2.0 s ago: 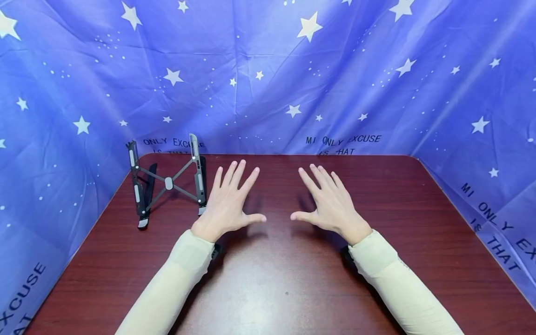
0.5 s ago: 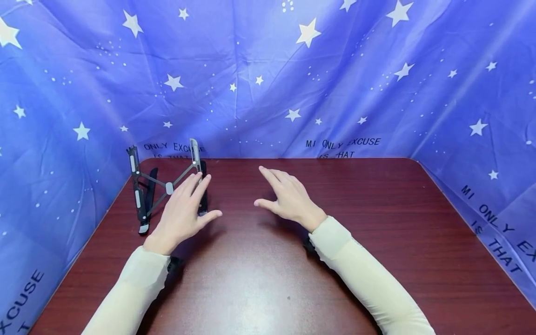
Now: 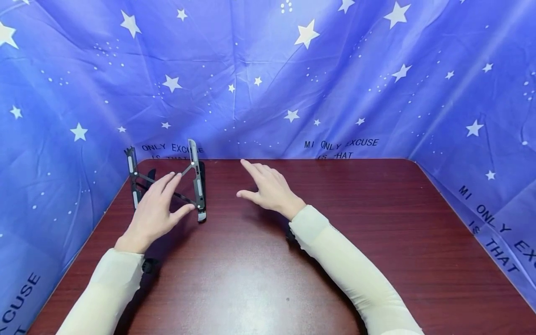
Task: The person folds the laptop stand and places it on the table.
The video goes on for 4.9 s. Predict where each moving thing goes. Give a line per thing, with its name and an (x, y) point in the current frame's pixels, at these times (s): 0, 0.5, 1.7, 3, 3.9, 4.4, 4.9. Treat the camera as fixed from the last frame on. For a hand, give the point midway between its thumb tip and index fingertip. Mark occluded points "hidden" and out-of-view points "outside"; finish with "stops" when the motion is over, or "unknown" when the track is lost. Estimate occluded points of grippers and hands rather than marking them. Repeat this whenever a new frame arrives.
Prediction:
black and gray folding laptop stand: (167, 188) (167, 188) (167, 188) (167, 189) (177, 189) (184, 189) (188, 189)
left hand: (189, 191) (163, 184) (132, 181) (133, 182) (143, 182) (150, 181) (154, 182)
right hand: (242, 177) (223, 172) (200, 167) (200, 168) (210, 169) (216, 169) (219, 170)

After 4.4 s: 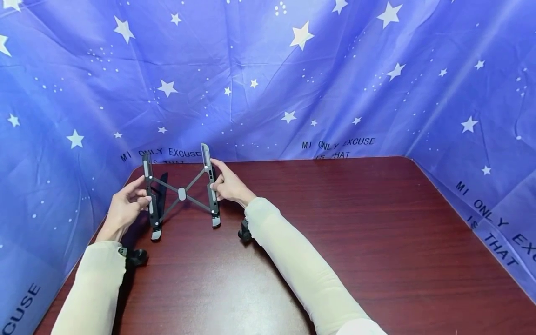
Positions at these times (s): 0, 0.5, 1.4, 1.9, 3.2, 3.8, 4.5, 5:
black and gray folding laptop stand: (182, 194) (186, 194) (197, 194) (205, 195) (220, 195) (227, 194) (238, 194) (243, 193)
left hand: (148, 187) (152, 187) (165, 188) (173, 188) (188, 187) (196, 186) (207, 185) (214, 184)
right hand: (213, 172) (217, 173) (229, 173) (237, 174) (251, 175) (258, 174) (269, 174) (275, 174)

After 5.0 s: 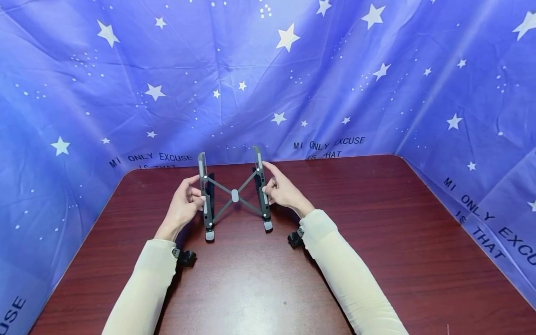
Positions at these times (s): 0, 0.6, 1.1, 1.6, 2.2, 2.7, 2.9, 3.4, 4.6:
black and gray folding laptop stand: (234, 195) (242, 195) (248, 194) (253, 195) (258, 195) (259, 195) (259, 195) (258, 194) (260, 191)
left hand: (204, 188) (212, 187) (218, 186) (223, 185) (229, 185) (230, 187) (230, 187) (230, 187) (247, 188)
right hand: (266, 175) (274, 175) (280, 175) (285, 175) (292, 176) (293, 177) (292, 177) (290, 177) (279, 181)

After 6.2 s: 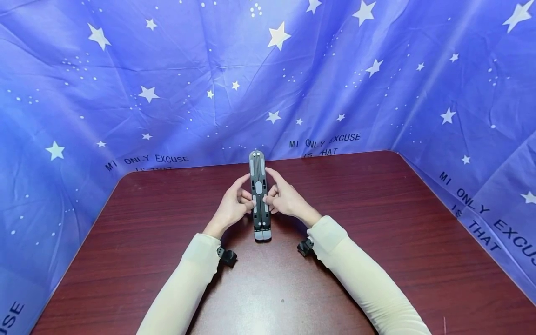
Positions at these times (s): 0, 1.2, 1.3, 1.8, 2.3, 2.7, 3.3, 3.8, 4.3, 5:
left hand: (256, 188) (256, 192) (255, 193) (256, 195) (257, 195) (255, 213) (256, 222) (255, 221) (254, 220) (249, 217)
right hand: (268, 183) (273, 172) (273, 169) (273, 170) (276, 168) (275, 162) (272, 164) (274, 166) (281, 168) (289, 171)

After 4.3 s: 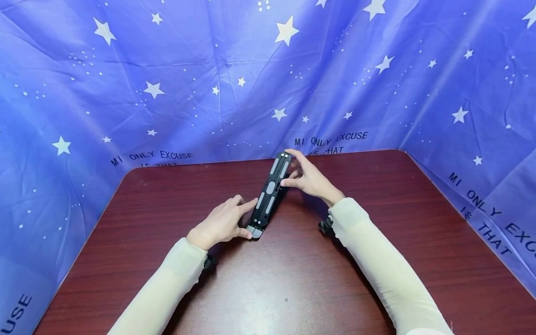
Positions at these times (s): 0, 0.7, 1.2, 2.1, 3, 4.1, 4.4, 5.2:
left hand: (259, 219) (254, 215) (254, 220) (248, 212) (248, 205) (250, 199) (250, 198) (238, 199)
right hand: (287, 167) (295, 169) (296, 163) (300, 172) (301, 175) (301, 187) stops

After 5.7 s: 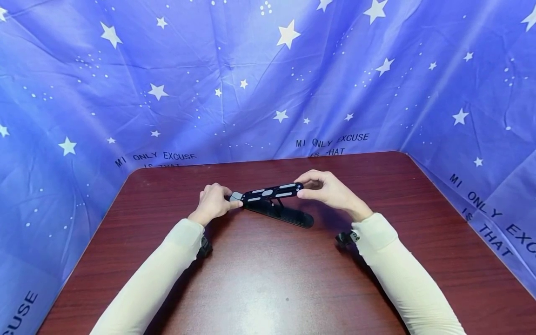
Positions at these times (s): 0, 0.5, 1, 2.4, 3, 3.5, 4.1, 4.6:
left hand: (240, 199) (242, 194) (245, 192) (256, 190) (261, 189) unknown
right hand: (301, 190) (294, 199) (290, 204) (281, 210) (280, 211) (281, 211) (291, 205) (287, 204)

